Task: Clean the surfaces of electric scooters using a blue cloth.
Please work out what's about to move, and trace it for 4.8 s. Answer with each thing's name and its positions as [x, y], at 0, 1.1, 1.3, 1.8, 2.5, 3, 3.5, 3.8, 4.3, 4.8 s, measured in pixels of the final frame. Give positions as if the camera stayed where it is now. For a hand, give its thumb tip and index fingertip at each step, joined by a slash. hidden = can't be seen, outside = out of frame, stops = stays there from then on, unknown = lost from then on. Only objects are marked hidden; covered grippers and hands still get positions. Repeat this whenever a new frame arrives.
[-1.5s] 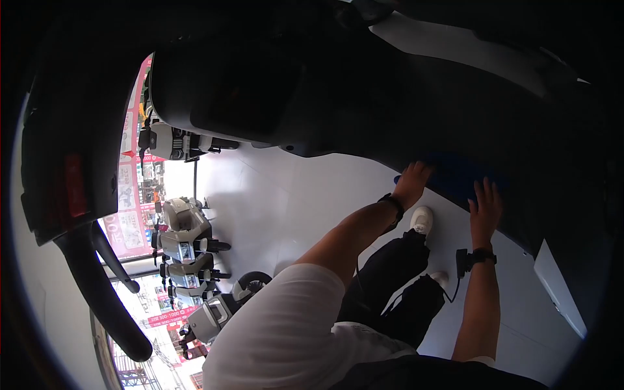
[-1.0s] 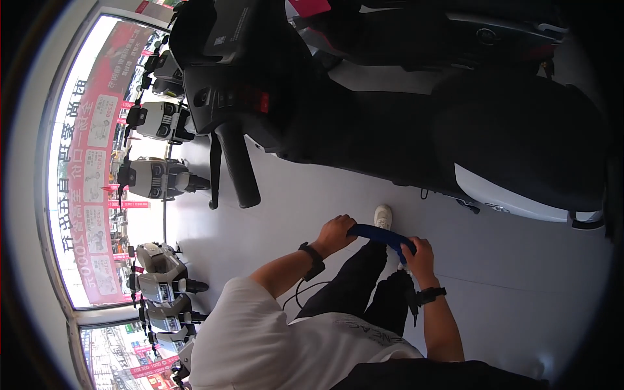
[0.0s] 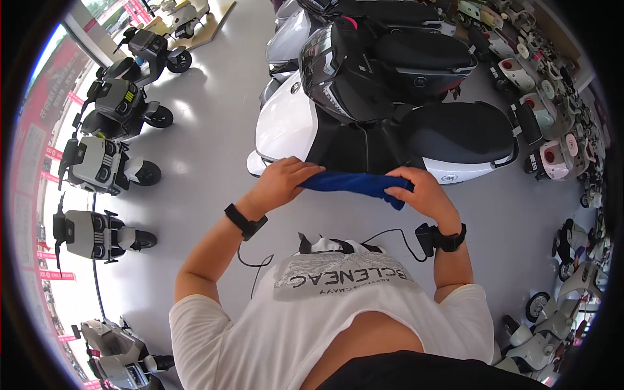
blue cleaning cloth: [356, 184] [342, 107] [341, 85] [337, 94] [352, 92] [339, 129] [391, 120] [378, 119] [359, 158] [352, 70]
left hand: [303, 185]/[322, 168] [316, 118]/[326, 94] [319, 86]/[331, 61] [314, 100]/[325, 79] [327, 105]/[345, 84] [325, 124]/[340, 131] [371, 106]/[395, 104] [358, 124]/[382, 122] [331, 142]/[347, 145] [318, 56]/[338, 46]
right hand: [389, 193]/[390, 182] [358, 148]/[357, 118] [338, 127]/[349, 99] [338, 132]/[343, 104] [355, 132]/[369, 110] [346, 182]/[352, 163] [393, 159]/[407, 139] [373, 167]/[385, 149] [363, 193]/[367, 176] [365, 124]/[369, 100]

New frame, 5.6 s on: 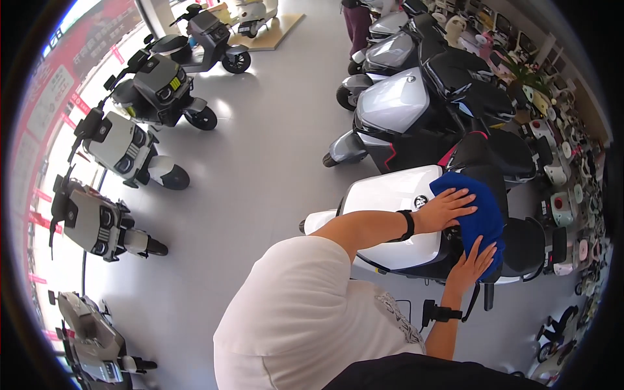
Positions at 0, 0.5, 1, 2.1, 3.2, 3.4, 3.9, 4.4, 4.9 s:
blue cleaning cloth: [478, 219] [384, 287] [260, 329] [113, 322] [79, 329] [76, 339] [69, 351] [71, 353] [75, 354]
left hand: [457, 226]/[475, 210] [380, 278]/[379, 268] [250, 339]/[250, 328] [119, 333]/[121, 331] [87, 342]/[84, 339] [82, 352]/[78, 349] unknown
right hand: [470, 251]/[481, 236] [404, 290]/[406, 281] [281, 330]/[284, 322] [105, 312]/[106, 310] [73, 321]/[74, 321] [72, 330]/[72, 331] [70, 341]/[66, 345] [72, 346]/[69, 351] [74, 344]/[73, 350]

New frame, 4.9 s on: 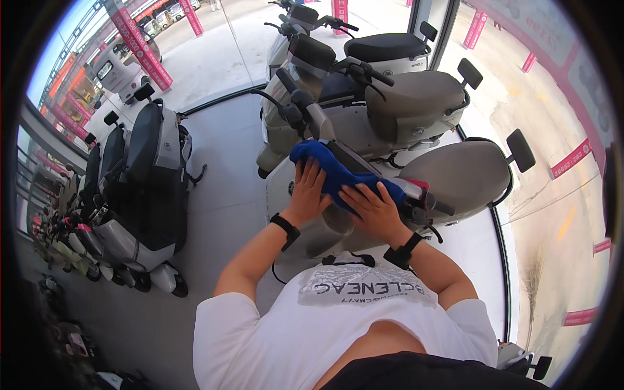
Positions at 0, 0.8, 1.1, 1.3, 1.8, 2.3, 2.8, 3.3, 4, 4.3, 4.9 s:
blue cleaning cloth: [341, 175] [339, 186] [347, 164] [345, 176] [332, 204] [346, 156] [341, 179] [322, 208] [302, 196] [311, 218] [304, 214]
left hand: [330, 194]/[324, 168] [324, 197]/[325, 178] [328, 177]/[329, 150] [326, 191]/[326, 168] [319, 216]/[321, 199] [334, 168]/[338, 140] [323, 197]/[327, 176] [313, 223]/[320, 204] [303, 213]/[301, 194] [318, 238]/[312, 221] [308, 226]/[300, 211]
right hand: [356, 213]/[341, 195] [357, 214]/[339, 199] [356, 201]/[340, 177] [358, 205]/[341, 188] [354, 224]/[338, 211] [356, 198]/[347, 169] [356, 215]/[338, 199] [341, 243]/[328, 221] [327, 230]/[306, 213] [346, 243]/[325, 237] [327, 233]/[306, 226]

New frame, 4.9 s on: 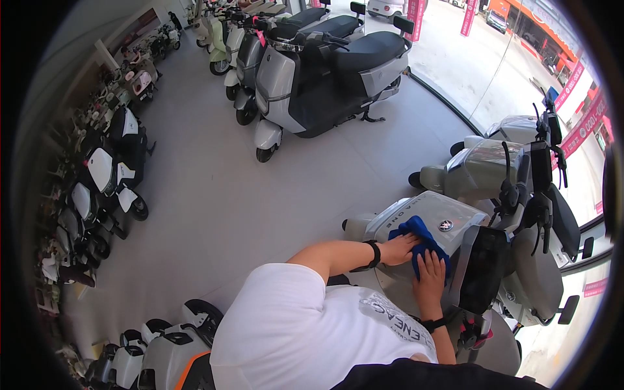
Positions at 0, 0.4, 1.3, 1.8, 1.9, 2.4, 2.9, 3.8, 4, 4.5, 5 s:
blue cleaning cloth: [424, 247] [425, 255] [428, 247] [436, 253] [443, 256] [420, 244] [442, 256] [427, 261] [438, 262] [435, 276] [432, 269]
left hand: [413, 255]/[420, 240] [406, 259]/[424, 247] [395, 252]/[430, 237] [418, 252]/[443, 250] [425, 255]/[452, 254] [403, 240]/[425, 241] [425, 250]/[452, 251] [405, 264]/[429, 268] [420, 271]/[446, 271] [428, 284]/[450, 281] [416, 268]/[431, 281]
right hand: [419, 277]/[419, 256] [414, 279]/[422, 260] [408, 269]/[425, 253] [405, 269]/[424, 263] [412, 271]/[432, 266] [391, 253]/[411, 250] [414, 264]/[436, 262] [402, 269]/[418, 278] [425, 280]/[440, 286] [439, 291]/[445, 291] [417, 283]/[426, 300]

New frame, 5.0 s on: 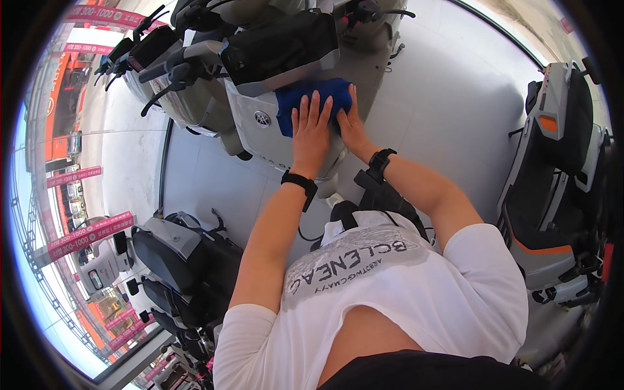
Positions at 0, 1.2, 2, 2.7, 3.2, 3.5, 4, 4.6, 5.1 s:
blue cleaning cloth: [314, 103] [274, 45] [297, 98] [285, 108] [295, 144] [263, 136] [154, 61] [212, 38] [203, 42]
left hand: [324, 123]/[327, 98] [243, 76]/[255, 43] [286, 127]/[297, 101] [265, 141]/[271, 117] [267, 169]/[276, 156] [239, 150]/[246, 136] [141, 67]/[140, 54] [200, 51]/[198, 44] [194, 57]/[198, 42]
right hand: [338, 110]/[350, 86] [314, 50]/[290, 40] [333, 96]/[316, 93] [308, 109]/[290, 108] [312, 154]/[300, 149] [296, 134]/[280, 128] [179, 53]/[167, 50] [235, 25]/[247, 20] [221, 37]/[230, 28]

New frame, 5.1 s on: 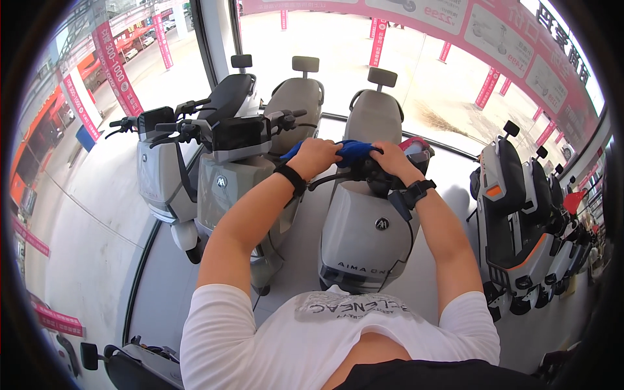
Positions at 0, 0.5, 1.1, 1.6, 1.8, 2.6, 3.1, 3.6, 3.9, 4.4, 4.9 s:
blue cleaning cloth: [346, 151] [343, 157] [341, 152] [331, 158] [328, 167] [370, 157] [363, 161] [354, 233] [403, 168] [368, 226] [372, 206]
left hand: [339, 160]/[336, 149] [325, 164]/[332, 149] [329, 165]/[327, 150] [313, 173]/[320, 154] [311, 194]/[323, 174] [334, 155]/[363, 139] [352, 172]/[364, 152] [339, 224]/[350, 211] [376, 200]/[392, 188] [337, 240]/[351, 232] [358, 218]/[361, 202]
right hand: [371, 153]/[370, 149] [353, 169]/[347, 148] [351, 160]/[346, 143] [345, 182]/[341, 168] [343, 187]/[339, 172] [397, 159]/[393, 143] [373, 183]/[380, 172] [380, 233]/[374, 224] [413, 170]/[408, 162] [380, 245]/[376, 236] [372, 229]/[376, 210]

